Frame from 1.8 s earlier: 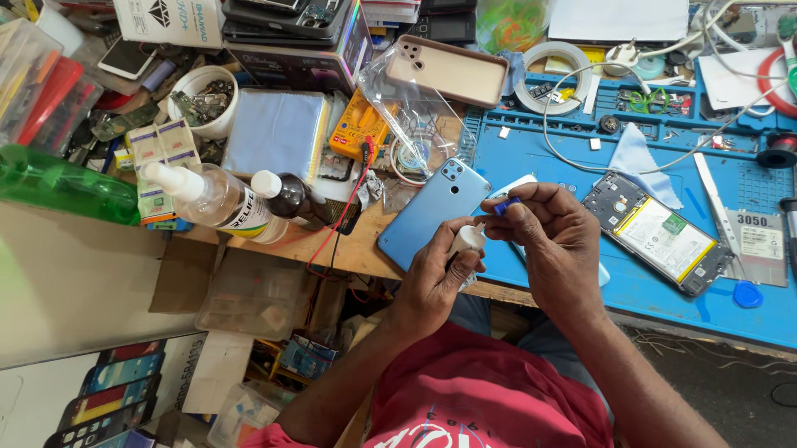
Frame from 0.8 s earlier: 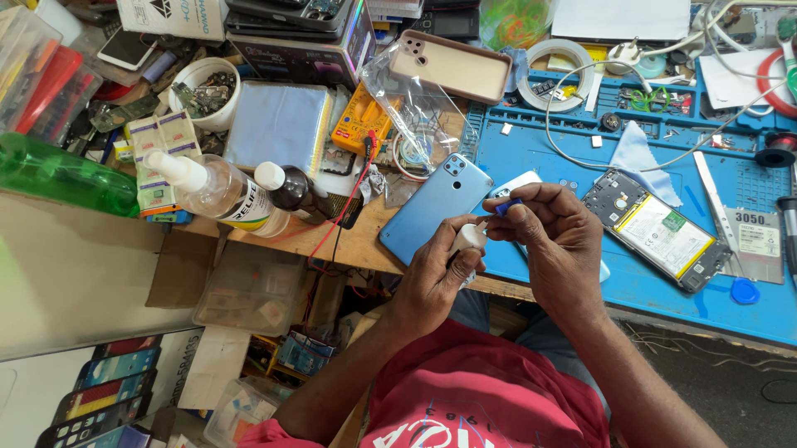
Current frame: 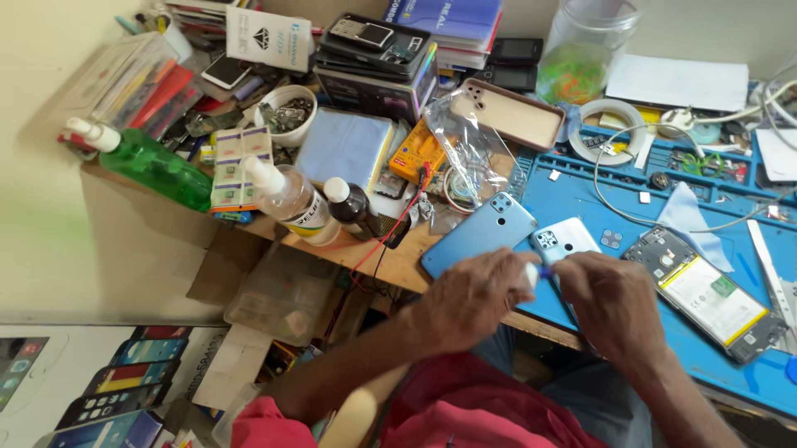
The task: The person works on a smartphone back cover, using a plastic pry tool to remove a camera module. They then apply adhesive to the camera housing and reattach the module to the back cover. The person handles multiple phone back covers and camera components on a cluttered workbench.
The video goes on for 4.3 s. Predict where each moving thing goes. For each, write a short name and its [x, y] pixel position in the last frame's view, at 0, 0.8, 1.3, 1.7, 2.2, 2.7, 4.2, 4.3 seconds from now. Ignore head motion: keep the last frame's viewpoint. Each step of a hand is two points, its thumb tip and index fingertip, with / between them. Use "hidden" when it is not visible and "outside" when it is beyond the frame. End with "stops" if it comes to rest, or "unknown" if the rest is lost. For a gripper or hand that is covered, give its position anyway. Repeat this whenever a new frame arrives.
white glue tube: [523, 279] [437, 140] stops
blue glue tube cap: [545, 270] [468, 125] stops
black square camera lens cover: [611, 238] [610, 240] [611, 242] [616, 232] [622, 220] [561, 292] stops
left hand: [529, 294]/[528, 261] [517, 239]/[519, 189] [539, 251]/[541, 207] [520, 230]/[518, 187] [480, 257]/[480, 223] [549, 295]/[558, 299] stops
right hand: [561, 258]/[561, 275] [615, 249]/[621, 239] [614, 252]/[620, 239] [619, 248]/[620, 244] [632, 226]/[622, 209] [575, 308]/[567, 298] [584, 305]/[586, 295] [583, 311]/[580, 298]

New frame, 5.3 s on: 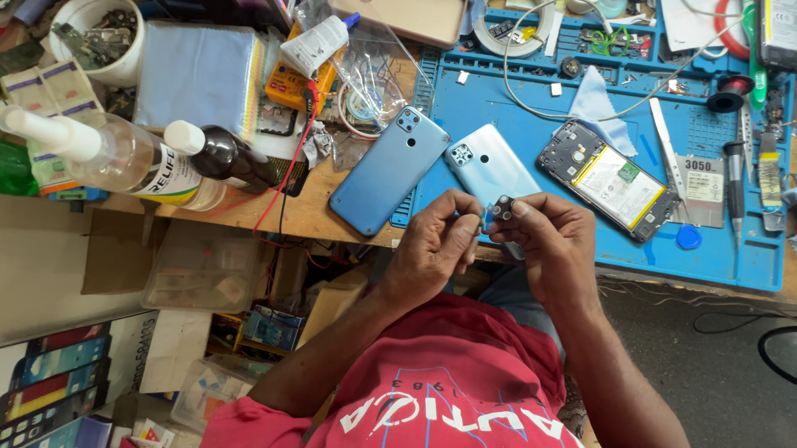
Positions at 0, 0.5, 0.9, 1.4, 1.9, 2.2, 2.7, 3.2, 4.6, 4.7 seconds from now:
black square camera lens cover: [503, 208] [500, 203] [481, 211] [479, 208] [477, 207] [477, 207] [512, 180] [526, 205] [499, 140] [499, 140]
pale blue patterned phone back cover: [502, 182] [502, 182] [502, 182] [502, 182] [502, 182] [502, 182] [502, 182] [501, 194] [512, 195] [512, 195]
small blue adhesive backing film: [481, 221] [437, 202] [402, 187] stops
left hand: [475, 220]/[481, 223] [409, 177]/[412, 137] [485, 218]/[490, 194] [474, 225]/[480, 188] [465, 215]/[461, 220] [467, 212]/[462, 219] [450, 205]/[443, 179] [478, 194]/[450, 138] [494, 189]/[491, 119] [494, 188]/[491, 119]
right hand: [519, 206]/[508, 209] [513, 217]/[513, 203] [497, 227]/[497, 211] [487, 235]/[493, 209] [484, 223]/[488, 211] [482, 225]/[488, 211] [517, 199]/[530, 163] [533, 224]/[544, 188] [509, 159]/[506, 122] [511, 160]/[507, 122]

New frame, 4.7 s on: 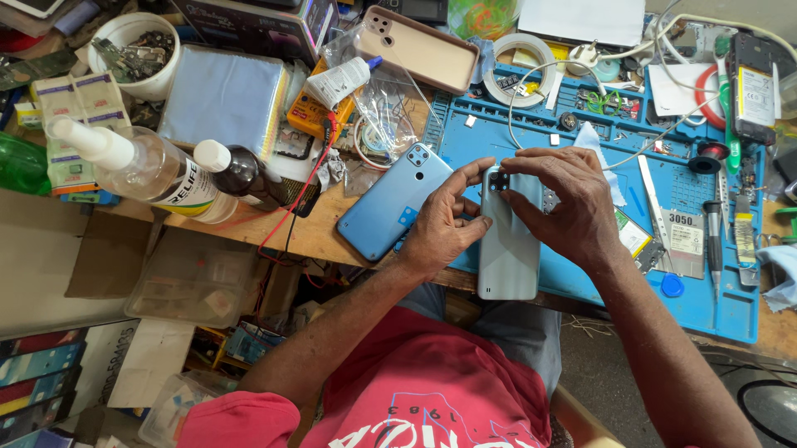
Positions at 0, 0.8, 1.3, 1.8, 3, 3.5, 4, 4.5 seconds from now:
pale blue patterned phone back cover: [509, 233] [509, 238] [509, 241] [509, 243] [506, 249] [509, 230] [513, 227] [508, 234]
left hand: [492, 224]/[493, 160] [491, 187]/[495, 171] [489, 189]/[496, 172] [488, 186]/[497, 176] [485, 188]/[496, 179] [478, 191]/[483, 179] [496, 208]/[497, 188] [493, 213]/[495, 179]
right hand: [510, 199]/[507, 165] [504, 201]/[499, 174] [515, 178]/[510, 167] [507, 186]/[505, 170] [497, 194]/[498, 180] [534, 213]/[556, 171] [523, 215]/[547, 181] [493, 227]/[509, 182]

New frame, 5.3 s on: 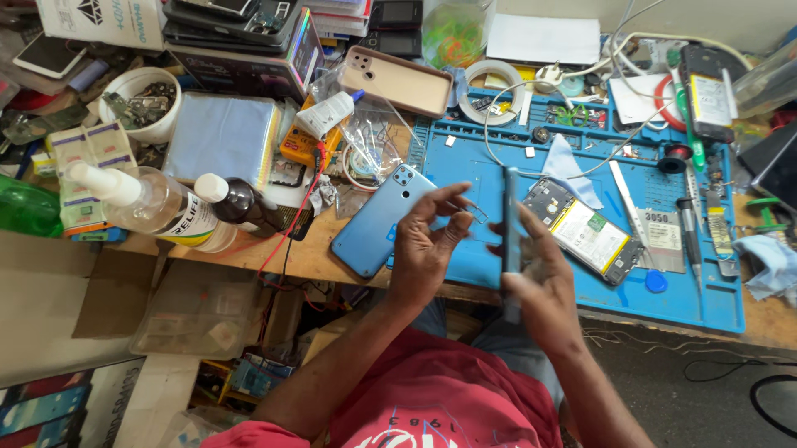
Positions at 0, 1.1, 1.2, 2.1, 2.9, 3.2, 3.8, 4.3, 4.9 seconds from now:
pale blue patterned phone back cover: [511, 243] [486, 269] [485, 270] [470, 264] [462, 268] [459, 260] [477, 249] stops
long metal tweezers: [629, 208] [629, 208] [629, 208] [629, 208] [629, 208] [628, 205] [647, 229] [588, 216] [598, 215]
left hand: [471, 217]/[469, 186] [478, 228]/[478, 217] [479, 229]/[480, 216] [481, 222]/[478, 210] [439, 241]/[481, 242] [437, 231]/[480, 224] [467, 230]/[495, 227] [467, 232]/[499, 230] [467, 233]/[500, 233]
right hand: [503, 277]/[516, 205] [501, 215]/[507, 207] [501, 214]/[509, 210] [498, 246]/[502, 224] [498, 244]/[508, 234] [633, 231]/[647, 228] [598, 233]/[617, 218] [523, 217]/[529, 211] [531, 212]/[539, 206]

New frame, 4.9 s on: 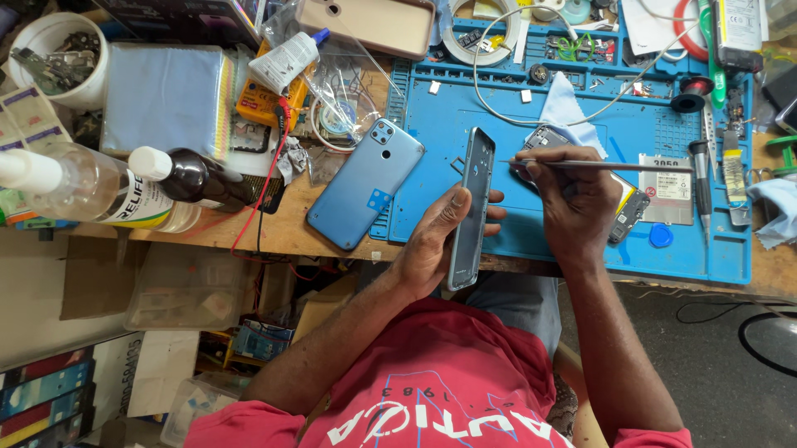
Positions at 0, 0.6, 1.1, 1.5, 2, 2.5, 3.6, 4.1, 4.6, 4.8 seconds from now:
black square camera lens cover: hidden hidden hidden hidden [482, 150] [465, 162] [465, 161] [465, 159] [463, 162] [460, 164]
pale blue patterned phone back cover: [471, 209] [470, 209] [456, 210] [457, 210] [494, 207] [480, 218] stops
long metal tweezers: [604, 165] [592, 167] [728, 140] [662, 171] stops
left hand: [458, 192]/[494, 189] [455, 192]/[494, 192] [426, 178]/[489, 182] [423, 185]/[488, 181] [465, 193]/[456, 139] [466, 155]/[463, 149] [447, 146]/[461, 145] [454, 169]/[455, 169] [454, 164]/[456, 159] [459, 161]/[458, 155]
right hand: [528, 165]/[537, 157] [521, 170]/[531, 162] [677, 188]/[703, 159] [539, 227]/[543, 211] [511, 227]/[523, 181] [500, 233]/[503, 191] stops

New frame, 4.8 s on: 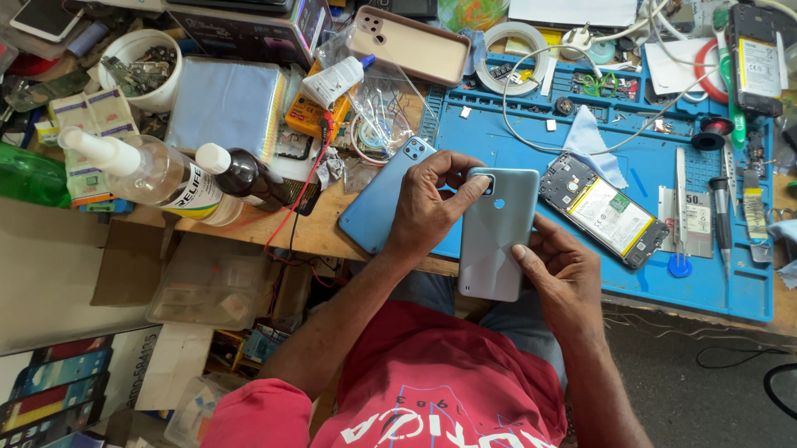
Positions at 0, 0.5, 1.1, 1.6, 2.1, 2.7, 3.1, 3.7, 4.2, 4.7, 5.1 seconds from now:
black square camera lens cover: [484, 184] [479, 186] [476, 187] [476, 187] [481, 183] hidden hidden hidden hidden [501, 191] [482, 203]
pale blue patterned phone back cover: [497, 234] [493, 236] [492, 237] [492, 238] [497, 235] [457, 243] [455, 245] [460, 249] [460, 251] [504, 242] [491, 254]
left hand: [485, 180]/[483, 175] [481, 182]/[480, 179] [478, 186]/[480, 179] [476, 185]/[478, 180] [482, 214]/[465, 166] [421, 214]/[480, 190] [418, 213]/[480, 205] [423, 225]/[481, 212] [428, 232]/[475, 206] [485, 221]/[475, 178] [475, 200]/[476, 190]
right hand: [517, 250]/[523, 212] [512, 253]/[521, 213] [510, 254]/[518, 213] [509, 254]/[518, 214] [516, 252]/[527, 211] [480, 274]/[483, 237] [499, 235]/[501, 202] [487, 237]/[489, 203] [481, 243]/[488, 204] [525, 241]/[533, 212] [512, 245]/[514, 216]

